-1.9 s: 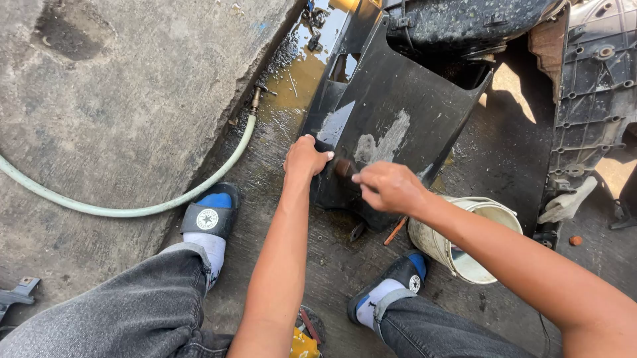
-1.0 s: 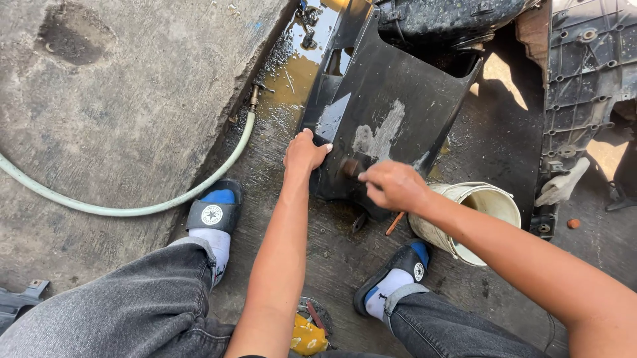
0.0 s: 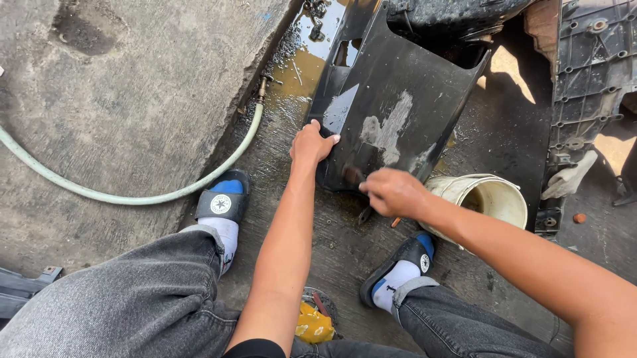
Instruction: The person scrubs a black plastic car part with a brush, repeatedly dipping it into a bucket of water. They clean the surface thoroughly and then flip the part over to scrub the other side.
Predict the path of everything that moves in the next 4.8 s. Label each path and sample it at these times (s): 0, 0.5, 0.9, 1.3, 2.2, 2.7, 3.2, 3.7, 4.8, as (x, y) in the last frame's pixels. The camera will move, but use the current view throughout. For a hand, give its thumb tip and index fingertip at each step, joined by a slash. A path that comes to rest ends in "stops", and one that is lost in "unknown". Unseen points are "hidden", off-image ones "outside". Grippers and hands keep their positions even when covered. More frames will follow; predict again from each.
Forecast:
paintbrush with dark handle: (359, 181) (360, 176) (351, 192) (346, 189) (356, 195) (367, 173) (375, 149) (375, 144) (422, 148)
left hand: (336, 139)/(314, 123) (338, 137)/(316, 122) (331, 146)/(317, 123) (330, 146)/(317, 123) (336, 155)/(312, 122) stops
right hand: (371, 195)/(367, 189) (370, 191)/(368, 187) (363, 201)/(359, 197) (358, 203)/(355, 198) (364, 210)/(362, 205) (375, 190)/(374, 184) (384, 158)/(380, 159) (387, 155)/(382, 150) (438, 155)/(425, 147)

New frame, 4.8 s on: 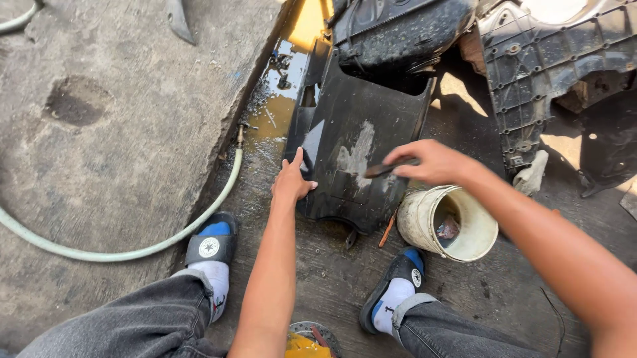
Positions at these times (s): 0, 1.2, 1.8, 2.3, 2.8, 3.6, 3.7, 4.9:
paintbrush with dark handle: (386, 168) (470, 166) (374, 97) (377, 87) (376, 95) (364, 116) (362, 122) (366, 100)
right hand: (401, 171)/(389, 167) (491, 165)/(481, 164) (383, 111)/(377, 102) (382, 99)/(377, 90) (385, 105)/(378, 98) (378, 127)/(370, 120) (375, 131)/(366, 126) (377, 114)/(370, 103)

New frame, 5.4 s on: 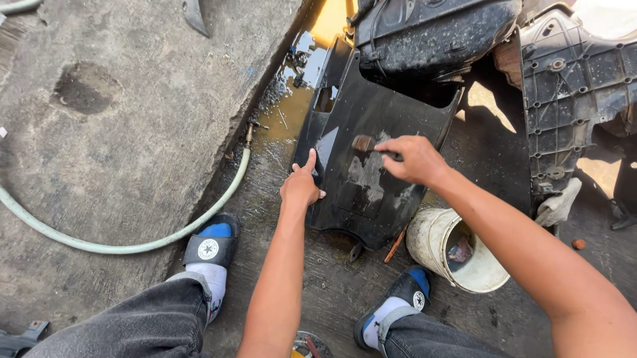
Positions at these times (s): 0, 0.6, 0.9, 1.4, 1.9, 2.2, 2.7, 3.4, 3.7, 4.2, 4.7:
paintbrush with dark handle: (374, 147) (370, 163) (367, 172) (358, 174) (380, 135) (368, 161) (390, 142) (395, 142) (402, 136) (408, 123) (398, 120)
right hand: (385, 163)/(377, 155) (383, 172)/(377, 164) (380, 179)/(372, 174) (373, 180)/(363, 177) (390, 148)/(382, 139) (381, 172)/(373, 166) (400, 154)/(393, 145) (403, 156)/(396, 150) (410, 151)/(406, 141) (416, 137)/(409, 127) (410, 132)/(401, 125)

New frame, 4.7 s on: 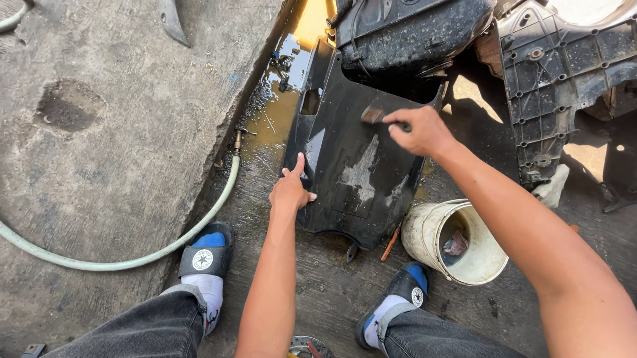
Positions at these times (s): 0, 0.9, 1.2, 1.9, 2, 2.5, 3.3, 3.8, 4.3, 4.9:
paintbrush with dark handle: (383, 118) (375, 148) (376, 158) (452, 240) (451, 242) (483, 222) (399, 102) (358, 93) (430, 107) (385, 117)
right hand: (395, 130)/(386, 123) (391, 155)/(381, 152) (391, 170)/(384, 163) (452, 240)/(446, 236) (452, 242)/(446, 238) (504, 220)/(490, 222) (402, 115)/(397, 105) (359, 108)/(358, 95) (429, 116)/(430, 109) (386, 131)/(382, 119)

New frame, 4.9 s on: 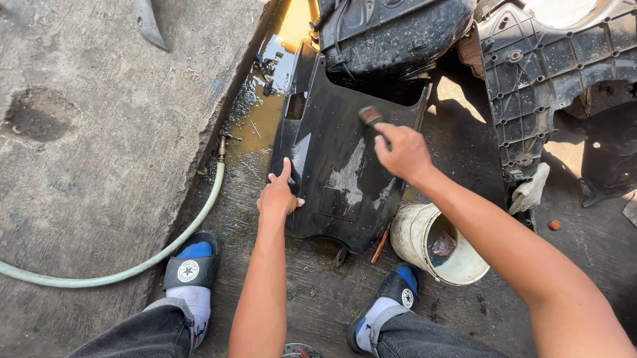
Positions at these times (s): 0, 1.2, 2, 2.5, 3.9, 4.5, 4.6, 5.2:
paintbrush with dark handle: (376, 123) (355, 98) (421, 123) (399, 141) (370, 164) (361, 165) (365, 158) (346, 184)
right hand: (378, 137)/(373, 126) (357, 110)/(353, 99) (422, 135)/(421, 127) (408, 156)/(401, 146) (383, 177)/(375, 168) (377, 176)/(366, 170) (378, 167)/(369, 159) (360, 192)/(353, 188)

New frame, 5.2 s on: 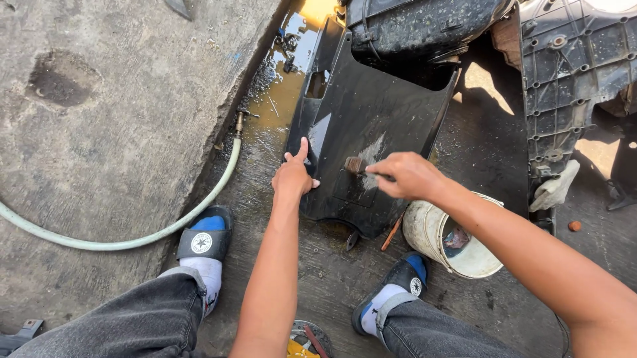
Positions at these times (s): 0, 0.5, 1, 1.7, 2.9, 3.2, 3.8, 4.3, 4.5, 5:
paintbrush with dark handle: (365, 168) (355, 168) (368, 164) (372, 164) (374, 166) (369, 172) (376, 170) (399, 145) (394, 151) (383, 171)
right hand: (380, 177)/(372, 172) (371, 178)/(364, 172) (374, 173)/(369, 164) (371, 169)/(370, 169) (380, 169)/(377, 167) (373, 182)/(368, 179) (383, 181)/(375, 174) (405, 158)/(397, 147) (403, 162)/(394, 153) (389, 180)/(382, 175)

